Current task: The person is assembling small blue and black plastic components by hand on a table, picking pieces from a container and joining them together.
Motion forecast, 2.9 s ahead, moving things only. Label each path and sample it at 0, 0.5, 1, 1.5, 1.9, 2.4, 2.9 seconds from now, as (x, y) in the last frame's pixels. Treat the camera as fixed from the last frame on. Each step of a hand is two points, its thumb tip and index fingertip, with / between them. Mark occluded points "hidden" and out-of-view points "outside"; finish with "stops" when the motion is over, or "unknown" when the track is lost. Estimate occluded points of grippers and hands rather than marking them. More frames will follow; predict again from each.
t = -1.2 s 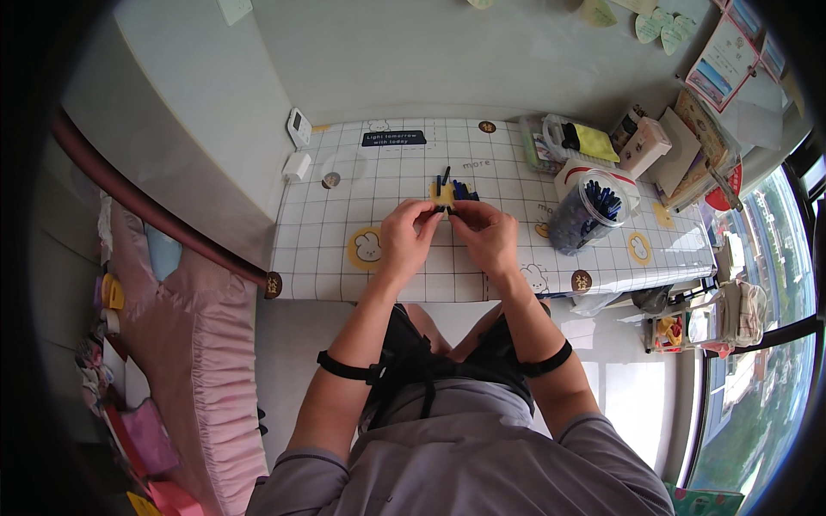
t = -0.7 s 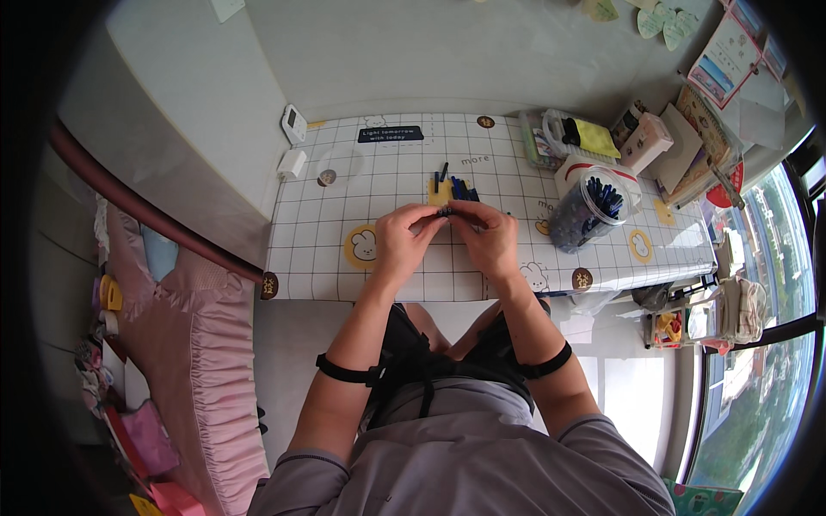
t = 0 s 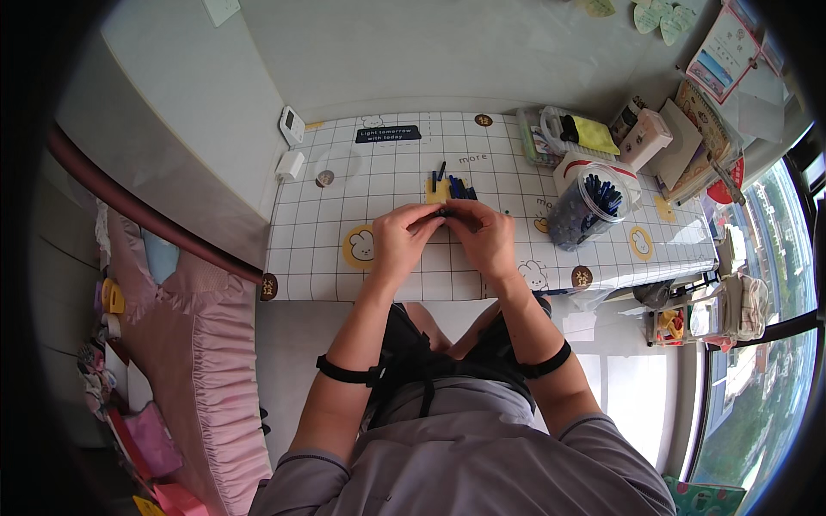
small dark blue and black plastic piece: (445, 213) (447, 208) (499, 209) (586, 171) hidden hidden hidden
left hand: (463, 216)/(463, 198) (464, 210)/(465, 198) (515, 211)/(521, 194) (599, 175)/(609, 166) (590, 168)/(594, 159) (443, 180)/(447, 160) (470, 220)/(481, 192)
right hand: (474, 216)/(475, 197) (476, 210)/(478, 199) (528, 213)/(536, 202) (614, 185)/(620, 176) (615, 179)/(614, 167) (519, 196)/(515, 179) (499, 207)/(492, 190)

